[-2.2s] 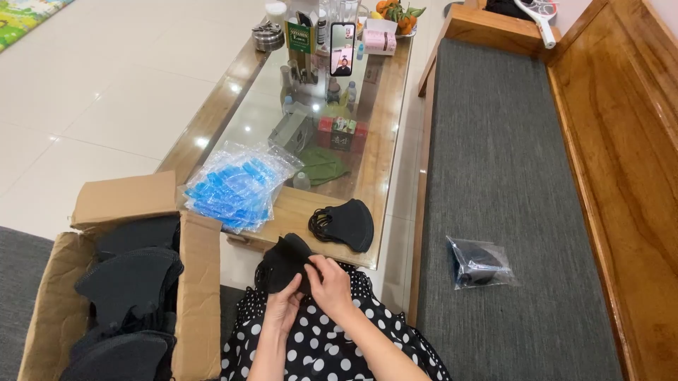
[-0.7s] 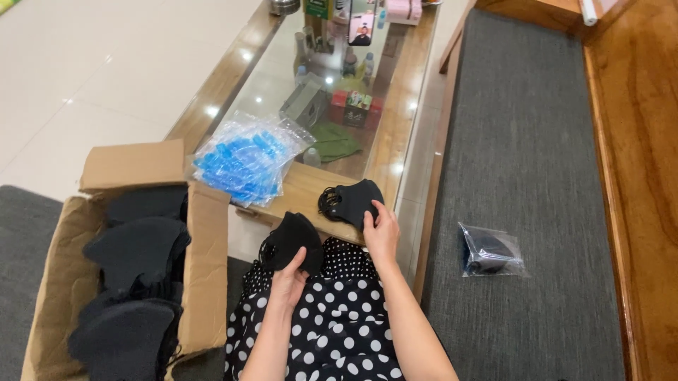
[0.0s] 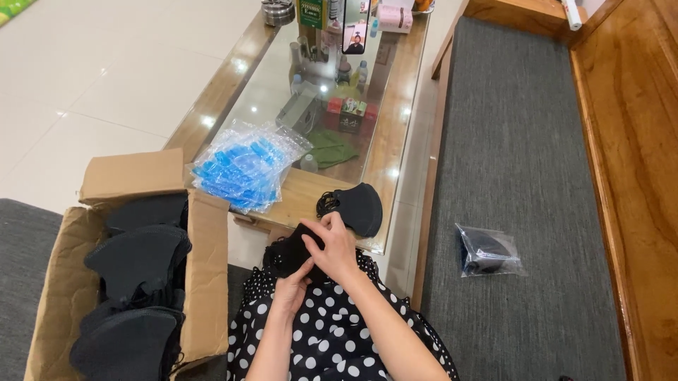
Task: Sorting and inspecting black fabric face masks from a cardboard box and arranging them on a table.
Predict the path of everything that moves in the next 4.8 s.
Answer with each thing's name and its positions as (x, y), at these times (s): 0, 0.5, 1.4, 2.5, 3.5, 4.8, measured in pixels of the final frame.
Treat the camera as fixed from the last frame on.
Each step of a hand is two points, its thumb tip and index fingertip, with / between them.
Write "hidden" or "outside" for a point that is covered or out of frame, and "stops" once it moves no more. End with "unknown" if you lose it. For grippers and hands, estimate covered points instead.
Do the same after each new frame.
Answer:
bunch of black fabric masks: (291, 252) (290, 243) (294, 243) (293, 250) (299, 229) (290, 238)
left hand: (315, 264)/(306, 254) (303, 254)/(298, 249) (303, 256)/(297, 247) (308, 258)/(294, 249) (311, 241)/(309, 235) (299, 249)/(298, 245)
right hand: (305, 237)/(302, 224) (313, 252)/(313, 245) (372, 217)/(375, 211) (370, 222)/(372, 213) (323, 236)/(324, 224) (360, 208)/(376, 191)

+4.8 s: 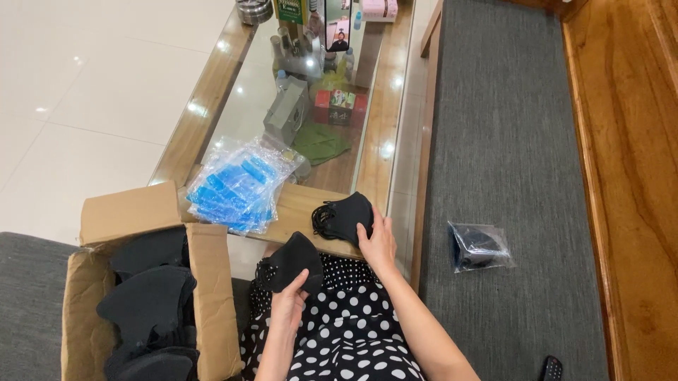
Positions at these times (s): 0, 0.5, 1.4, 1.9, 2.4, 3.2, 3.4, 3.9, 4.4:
bunch of black fabric masks: (295, 264) (299, 261) (310, 264) (299, 263) (294, 260) (286, 263) (289, 262) (295, 261) (313, 264)
left hand: (304, 275)/(303, 269) (308, 274)/(305, 266) (320, 275)/(313, 265) (313, 272)/(307, 262) (306, 272)/(301, 261) (297, 272)/(294, 265) (300, 272)/(301, 267) (304, 269)/(304, 262) (319, 275)/(314, 263)
right hand: (360, 226)/(375, 206) (360, 226)/(372, 209) (327, 243)/(322, 233) (321, 260)/(322, 251) (324, 259)/(319, 254) (365, 230)/(374, 211) (365, 229)/(370, 214) (365, 232)/(370, 216) (330, 242)/(328, 229)

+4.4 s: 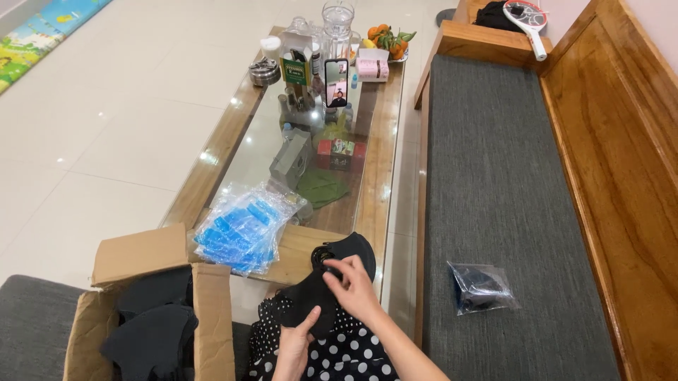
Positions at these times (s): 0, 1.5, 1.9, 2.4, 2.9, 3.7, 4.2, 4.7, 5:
bunch of black fabric masks: (310, 301) (274, 302) (294, 297) (321, 291) (312, 292) (304, 292) (298, 287) (290, 288) (277, 297)
left hand: (317, 312)/(312, 301) (284, 313)/(279, 305) (305, 311)/(307, 301) (331, 308)/(335, 299) (324, 311)/(326, 298) (319, 308)/(319, 303) (311, 299)/(307, 291) (307, 302)/(300, 286) (288, 305)/(281, 292)
right hand: (327, 278)/(325, 265) (362, 266)/(366, 259) (358, 269)/(368, 251) (294, 357)/(292, 372) (308, 319)/(296, 340) (325, 283)/(327, 257) (322, 287)/(320, 264) (319, 291)/(318, 281) (339, 274)/(340, 270)

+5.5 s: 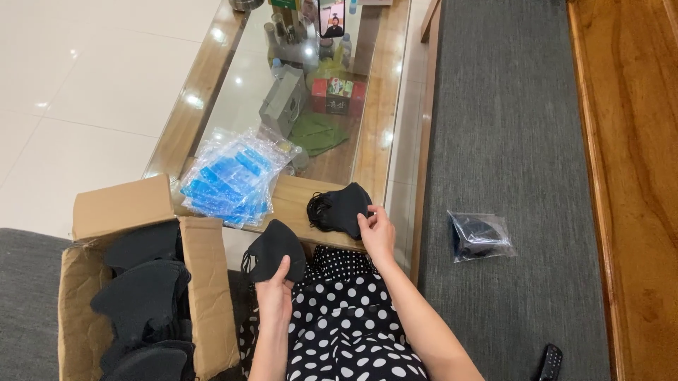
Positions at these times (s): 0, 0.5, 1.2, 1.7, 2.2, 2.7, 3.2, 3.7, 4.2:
bunch of black fabric masks: (275, 252) (277, 252) (294, 250) (305, 259) (290, 251) (271, 254) (273, 254) (277, 255) (280, 252)
black fabric mask: hidden hidden hidden hidden hidden (324, 215) (346, 212) stops
left hand: (285, 262)/(279, 249) (288, 261)/(282, 248) (305, 260)/(299, 246) (317, 265)/(311, 254) (304, 262)/(303, 255) (282, 264)/(279, 255) (285, 265)/(283, 258) (289, 267)/(284, 256) (291, 264)/(290, 257)
right hand: (362, 218)/(368, 210) (350, 224)/(354, 206) (347, 222)/(348, 206) (321, 237)/(314, 227) (315, 257)/(315, 247) (344, 225)/(345, 219) (363, 219)/(368, 210) (354, 224)/(360, 208) (354, 223)/(360, 208)

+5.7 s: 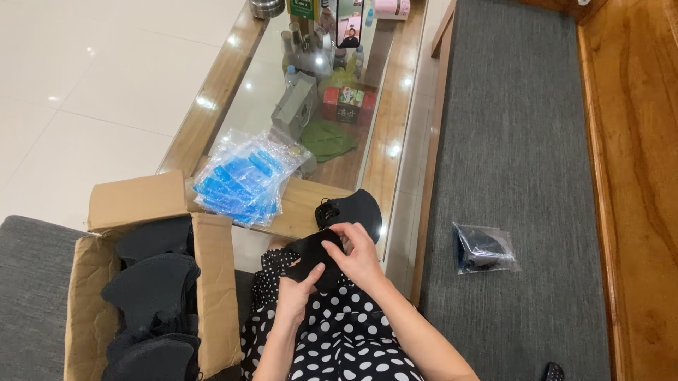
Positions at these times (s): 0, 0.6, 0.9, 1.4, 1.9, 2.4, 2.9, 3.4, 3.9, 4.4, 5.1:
bunch of black fabric masks: (316, 258) (298, 248) (275, 249) (282, 249) (286, 248) (290, 247) (316, 258) (318, 267) (299, 250) (286, 252) (289, 253)
black fabric mask: hidden hidden (349, 212) (354, 215) (352, 215) (352, 215) (362, 211) (362, 211) (362, 211) (362, 211) hidden
black fabric mask: hidden hidden hidden hidden hidden hidden hidden hidden hidden (336, 212) (353, 216)
left hand: (320, 269)/(317, 263) (308, 263)/(305, 257) (283, 261)/(280, 263) (291, 262)/(290, 265) (296, 262)/(295, 265) (298, 258)/(295, 247) (320, 269)/(318, 264) (324, 273)/(321, 275) (309, 263)/(307, 256) (293, 265)/(290, 257) (299, 265)/(296, 256)
right hand: (327, 245)/(331, 232) (330, 255)/(324, 248) (358, 225)/(359, 222) (366, 225)/(375, 210) (365, 225)/(371, 208) (365, 225)/(372, 209) (338, 227)/(337, 214) (333, 241)/(331, 228) (323, 264)/(324, 253) (353, 229)/(355, 224) (367, 231)/(374, 213)

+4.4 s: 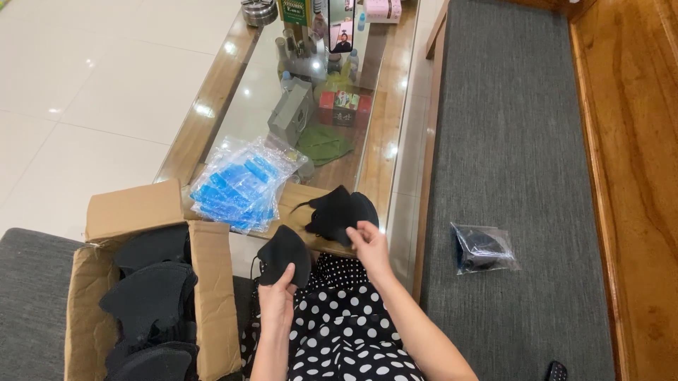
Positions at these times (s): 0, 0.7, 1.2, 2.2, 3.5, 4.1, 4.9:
bunch of black fabric masks: (283, 256) (286, 256) (291, 256) (303, 254) (285, 252) (288, 251) (295, 253)
black fabric mask: (333, 215) (349, 218) (349, 219) (352, 217) hidden hidden hidden
left hand: (290, 268)/(288, 261) (296, 268)/(293, 260) (299, 268)/(298, 260) (308, 272)/(295, 259) (293, 271)/(269, 260) (297, 270)/(273, 259) (306, 271)/(284, 258)
right hand: (350, 232)/(352, 226) (364, 232)/(370, 215) (363, 232)/(370, 216) (326, 256)/(324, 243) (360, 230)/(371, 215) (361, 232)/(368, 213) (320, 258)/(320, 254)

